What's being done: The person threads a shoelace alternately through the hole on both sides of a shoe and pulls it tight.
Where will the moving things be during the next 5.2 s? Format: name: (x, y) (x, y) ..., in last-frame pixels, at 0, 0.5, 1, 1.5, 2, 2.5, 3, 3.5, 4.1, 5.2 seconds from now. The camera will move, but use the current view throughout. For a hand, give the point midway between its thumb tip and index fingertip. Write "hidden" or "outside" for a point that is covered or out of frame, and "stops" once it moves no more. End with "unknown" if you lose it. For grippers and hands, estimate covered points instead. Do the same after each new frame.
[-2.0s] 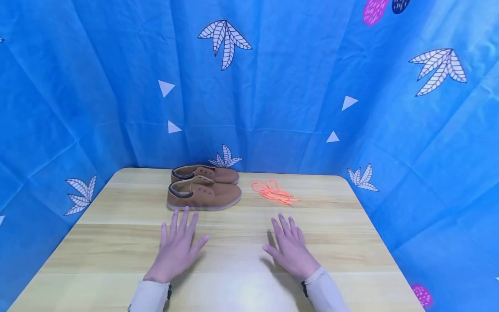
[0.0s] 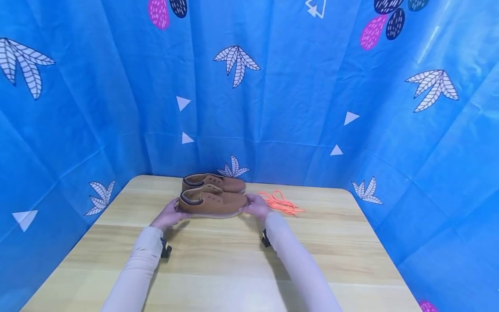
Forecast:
brown shoe: (213, 205) (221, 212) (233, 221) (242, 227) (247, 232) stops
orange shoelace: (282, 205) (282, 205) (282, 205) (282, 205) (282, 205) (282, 205) (282, 205) (280, 204) (281, 204) (281, 168)
left hand: (181, 208) (189, 218) (200, 224) (209, 231) (215, 232) stops
right hand: (237, 203) (246, 211) (258, 220) (268, 227) (275, 232) (277, 234) (290, 207) (289, 203) (289, 202) (289, 157)

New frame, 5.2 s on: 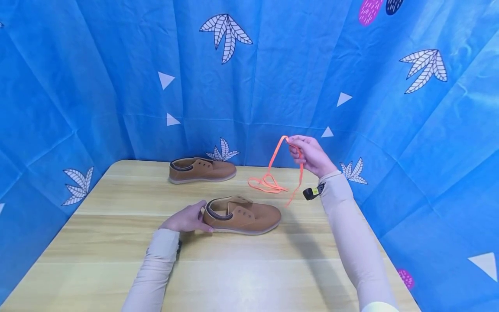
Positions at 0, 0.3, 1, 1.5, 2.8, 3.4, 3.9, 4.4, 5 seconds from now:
orange shoelace: (276, 153) (274, 153) (240, 201) (245, 202) (257, 212) (258, 230) (248, 233) (251, 237) (257, 235)
left hand: (208, 222) (207, 220) (236, 200) (232, 213) (193, 211) (216, 219) (233, 229) (234, 225) (239, 210)
right hand: (284, 142) (277, 139) (237, 197) (245, 200) (276, 216) (262, 215) (233, 229) (239, 232) (250, 222)

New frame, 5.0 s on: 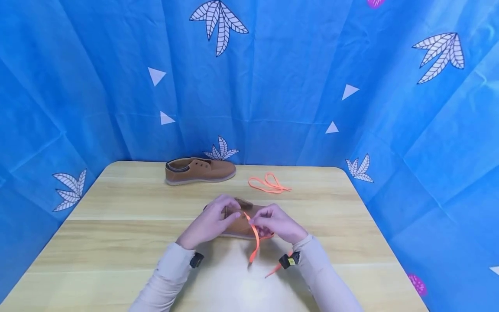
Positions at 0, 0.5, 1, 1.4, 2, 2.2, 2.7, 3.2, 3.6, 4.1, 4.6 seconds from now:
orange shoelace: (257, 243) (258, 244) (257, 245) (255, 247) (253, 248) (253, 246) (254, 244) (247, 238) stops
left hand: (237, 215) (241, 219) (242, 217) (242, 215) (245, 218) (245, 218) (245, 215) (241, 203) stops
right hand: (249, 228) (251, 229) (250, 231) (249, 230) (247, 230) (247, 229) (244, 209) (245, 208) (250, 201) (249, 212) (249, 202)

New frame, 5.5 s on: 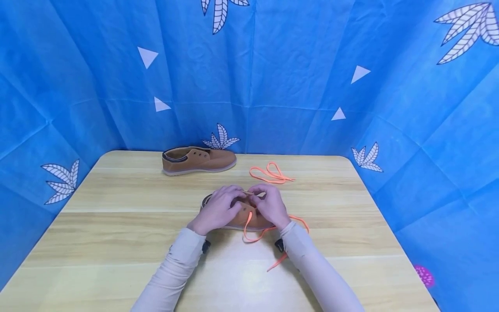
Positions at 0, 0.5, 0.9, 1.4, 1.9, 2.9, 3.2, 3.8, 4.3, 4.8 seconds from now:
orange shoelace: (249, 231) (248, 232) (248, 226) (249, 224) (250, 221) (255, 221) (252, 223) (250, 218) stops
left hand: (241, 201) (240, 203) (241, 203) (240, 205) (240, 207) (242, 213) stops
right hand: (245, 194) (248, 190) (247, 181) (246, 179) (247, 183) (254, 152) (257, 142) (264, 120) (268, 119) (278, 143)

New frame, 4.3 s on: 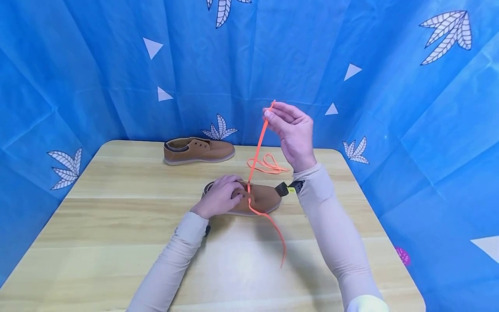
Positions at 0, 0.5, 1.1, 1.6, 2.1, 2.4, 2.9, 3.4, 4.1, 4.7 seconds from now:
orange shoelace: (249, 194) (249, 196) (249, 197) (250, 200) (250, 202) (251, 203) (251, 204) (249, 187) (260, 185) (252, 209)
right hand: (267, 109) (275, 133) (275, 147) (260, 177) (248, 194) (248, 194) (247, 199) (247, 201) (242, 204) (254, 195)

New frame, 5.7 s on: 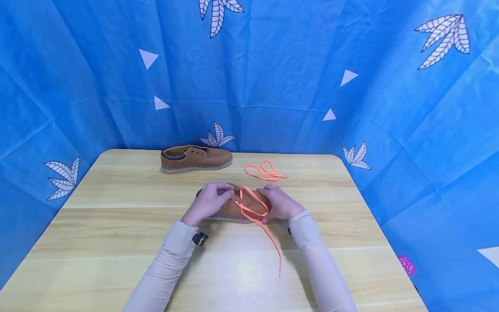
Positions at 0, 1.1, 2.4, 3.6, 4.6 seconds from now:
orange shoelace: (249, 209) (243, 205) (241, 199) stops
left hand: (231, 191) (214, 167) (189, 166) (234, 201) (211, 178)
right hand: (256, 207) (253, 205) (255, 204) (240, 197) (247, 191)

